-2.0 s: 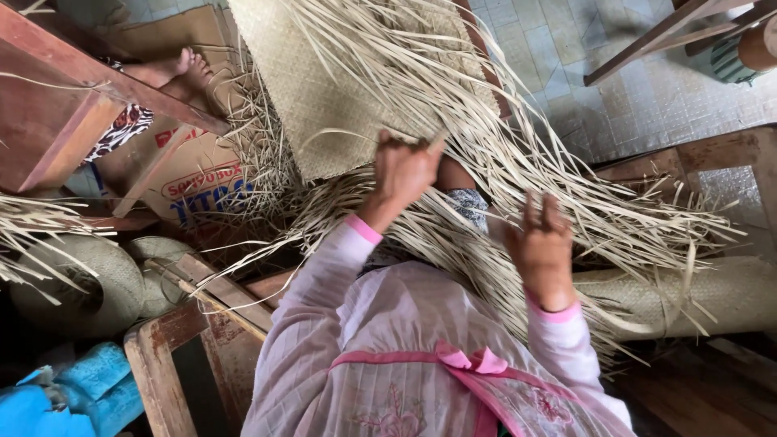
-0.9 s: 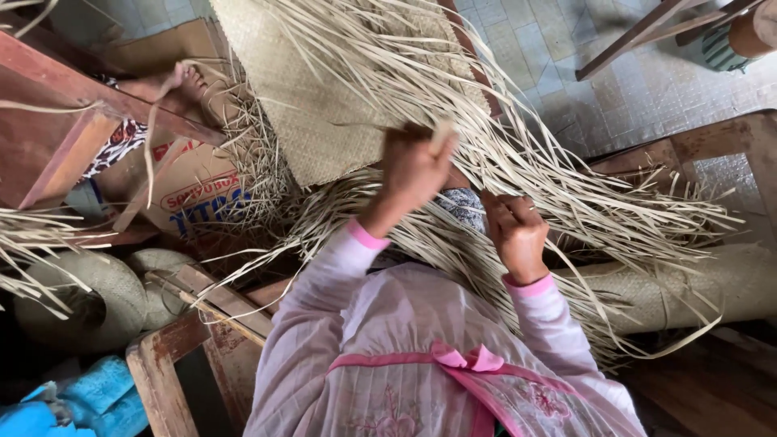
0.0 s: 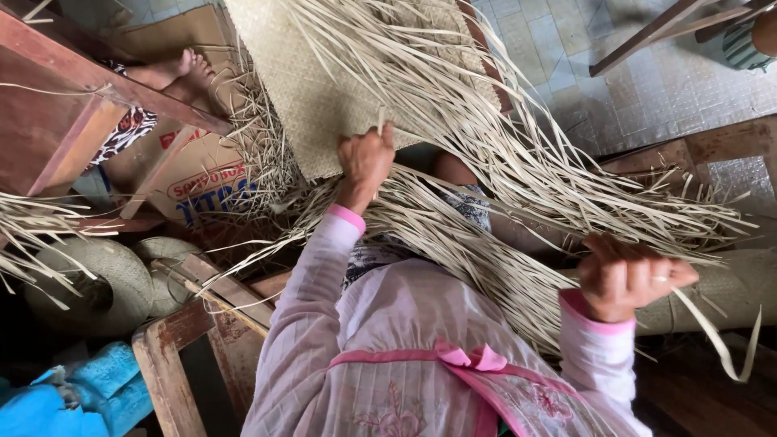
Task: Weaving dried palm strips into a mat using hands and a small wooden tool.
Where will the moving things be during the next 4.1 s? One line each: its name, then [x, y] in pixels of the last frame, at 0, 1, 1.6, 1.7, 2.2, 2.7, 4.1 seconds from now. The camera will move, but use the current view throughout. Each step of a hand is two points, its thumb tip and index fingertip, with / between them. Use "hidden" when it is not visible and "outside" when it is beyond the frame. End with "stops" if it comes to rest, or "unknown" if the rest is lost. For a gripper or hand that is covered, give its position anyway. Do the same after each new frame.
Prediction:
small flat wooden tool: [380, 125] [422, 136] [463, 163] [461, 155] [405, 68] [489, 189] [471, 183]
single dried palm strip: [534, 231] [451, 195] [464, 190] [460, 188] [470, 195] [484, 210] [476, 226]
left hand: [398, 128]/[388, 153] [436, 129]/[428, 131] [474, 168]/[458, 175] [473, 154]/[458, 159] [417, 65]/[415, 58] [499, 194]/[484, 193] [488, 189]/[470, 193]
right hand: [583, 230]/[592, 237] [459, 200]/[457, 206] [460, 194]/[462, 208] [462, 190]/[462, 206] [489, 219]/[482, 216] [478, 207]/[475, 221] [474, 212]/[469, 214]

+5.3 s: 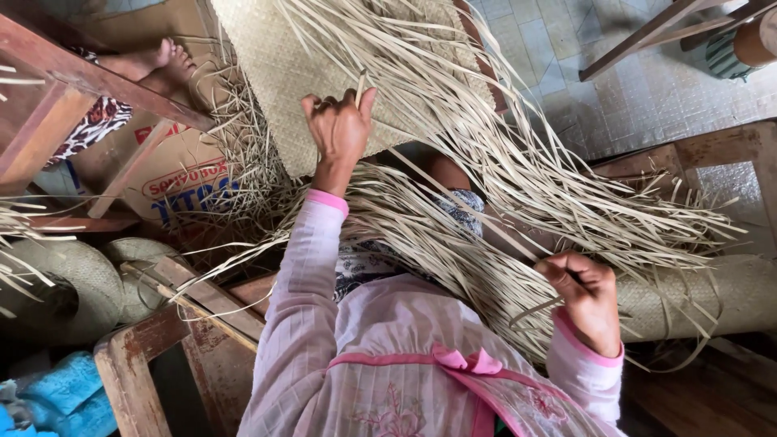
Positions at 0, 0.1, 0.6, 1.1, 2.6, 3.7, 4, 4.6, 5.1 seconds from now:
small flat wooden tool: [361, 92] [366, 98] [459, 147] [388, 99] [411, 154] [424, 134] [386, 109] [458, 162] [379, 89]
single dried palm strip: [474, 212] [486, 206] [448, 195] [445, 203] [453, 207] [450, 221] [456, 212] [447, 209] [452, 193]
left hand: [382, 92]/[361, 104] [387, 98]/[363, 111] [469, 154]/[444, 165] [407, 101]/[383, 111] [426, 150]/[417, 154] [441, 138]/[422, 142] [400, 108]/[381, 123] [469, 161]/[445, 172] [395, 92]/[381, 106]
right hand: [544, 262]/[538, 268] [556, 244]/[550, 248] [442, 197]/[442, 195] [470, 227]/[463, 235] [481, 229]/[469, 233] [466, 242]/[456, 254] [501, 254]/[496, 261] [454, 212]/[448, 220] [492, 226]/[480, 232]

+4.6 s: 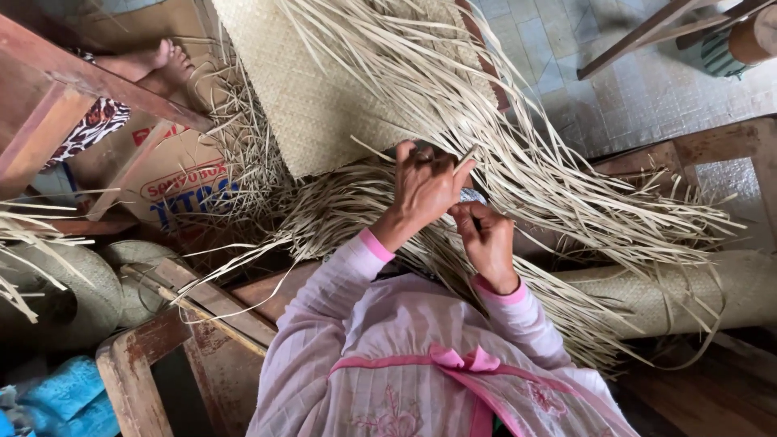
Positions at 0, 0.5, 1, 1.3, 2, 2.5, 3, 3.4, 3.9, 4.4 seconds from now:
small flat wooden tool: [464, 161] [384, 89] [496, 195] [403, 117] [451, 162] [477, 159] [497, 173] [450, 131] [327, 81] [448, 185]
single dried palm strip: [452, 209] [458, 193] [487, 218] [460, 204] [485, 179] [487, 187] [483, 206] [463, 206] [440, 145] [468, 195]
left hand: [475, 160]/[450, 171] [400, 91]/[385, 106] [505, 192]/[479, 196] [422, 120]/[412, 123] [473, 156]/[463, 153] [496, 161]/[474, 166] [504, 181]/[478, 186] [451, 130]/[434, 151] [335, 94]/[338, 104] [464, 181]/[464, 189]
right hand: [458, 211]/[453, 220] [498, 225]/[485, 232] [483, 217]/[481, 228] [486, 223]/[478, 230] [493, 188]/[489, 194] [488, 194]/[489, 196] [470, 206]/[476, 214] [481, 220]/[479, 223] [493, 203]/[488, 198] [467, 201]/[468, 199]

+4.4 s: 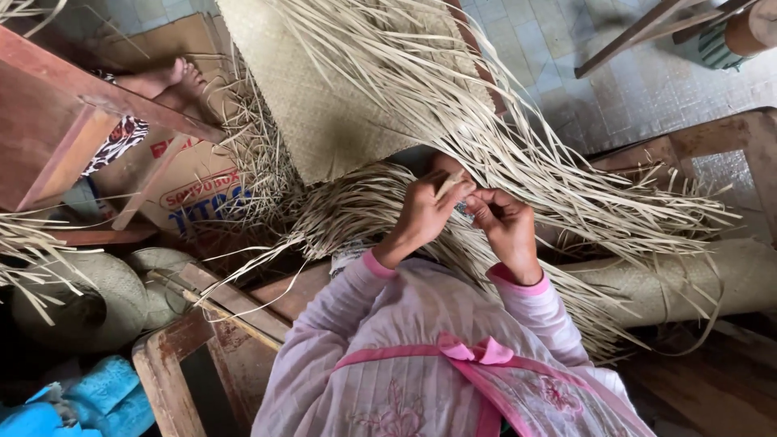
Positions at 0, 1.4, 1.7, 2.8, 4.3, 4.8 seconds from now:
small flat wooden tool: [448, 186] [436, 155] [424, 162] [444, 152] [483, 194] [415, 160]
single dried palm strip: [467, 194] [469, 196] [468, 183] [469, 206] [554, 244] [485, 229]
left hand: [463, 181]/[463, 189] [458, 153]/[446, 171] [453, 142]/[446, 161] [469, 154]/[448, 154] [501, 191]/[485, 194] [439, 143]/[416, 145]
right hand: [467, 200]/[467, 199] [494, 195]/[487, 196] [480, 203]/[473, 206] [486, 222]/[484, 224] [488, 211]/[489, 212] [502, 248]/[499, 254]

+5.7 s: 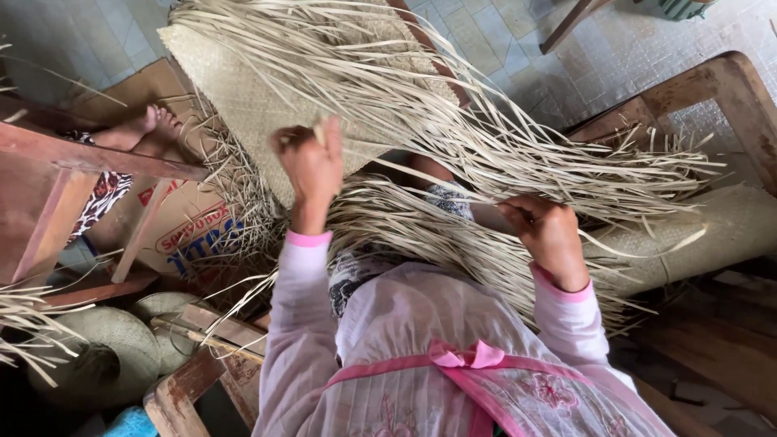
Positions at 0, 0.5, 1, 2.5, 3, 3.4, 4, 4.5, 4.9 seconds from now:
small flat wooden tool: [321, 134] [449, 185] [361, 154] [428, 180] [331, 133] [425, 182] [445, 185] [408, 159] [310, 134]
single dried palm strip: [455, 188] [463, 200] [459, 207] [452, 205] [442, 216] [446, 196] [466, 188] [449, 211] [428, 198]
left hand: [349, 122]/[335, 139] [471, 182]/[453, 189] [379, 134]/[357, 139] [453, 166]/[441, 172] [347, 115]/[322, 125] [450, 172]/[428, 190] [463, 174]/[456, 174] [425, 154]/[419, 164] [323, 122]/[312, 135]
right hand: [500, 206]/[498, 202] [463, 201]/[466, 205] [507, 243]/[506, 250] [457, 214]/[459, 216] [498, 257]/[495, 266] [453, 199]/[449, 198] [476, 196]/[476, 199] [461, 220]/[459, 222] [489, 221]/[487, 221]

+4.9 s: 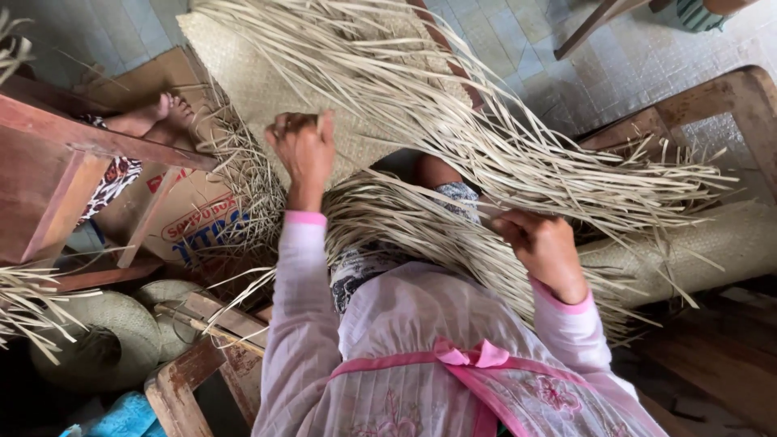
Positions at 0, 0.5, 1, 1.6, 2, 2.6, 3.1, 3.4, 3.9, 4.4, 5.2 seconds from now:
small flat wooden tool: [322, 125] [398, 149] [470, 194] [280, 141] [449, 174] [441, 196] [453, 167] [452, 161] [326, 83] [474, 212] [465, 213]
single dried palm strip: [437, 195] [459, 181] [476, 206] [490, 195] [471, 189] [494, 158] [461, 192] [453, 192] [441, 190] [481, 221] [559, 163]
left hand: [336, 114]/[324, 127] [419, 142]/[401, 157] [489, 191]/[466, 192] [298, 126]/[300, 154] [469, 174]/[457, 175] [450, 163]/[460, 179] [476, 165]/[456, 171] [469, 160]/[448, 170] [342, 70]/[338, 92] [498, 204]/[485, 205] [476, 223]/[466, 213]
right hand: [497, 222]/[496, 222] [498, 199]/[496, 190] [479, 212]/[483, 219] [632, 241]/[618, 239] [482, 196]/[478, 191] [472, 174]/[463, 177] [459, 198]/[463, 203] [454, 201]/[457, 207] [491, 222]/[488, 235] [484, 212]/[474, 224] [525, 187]/[528, 181]

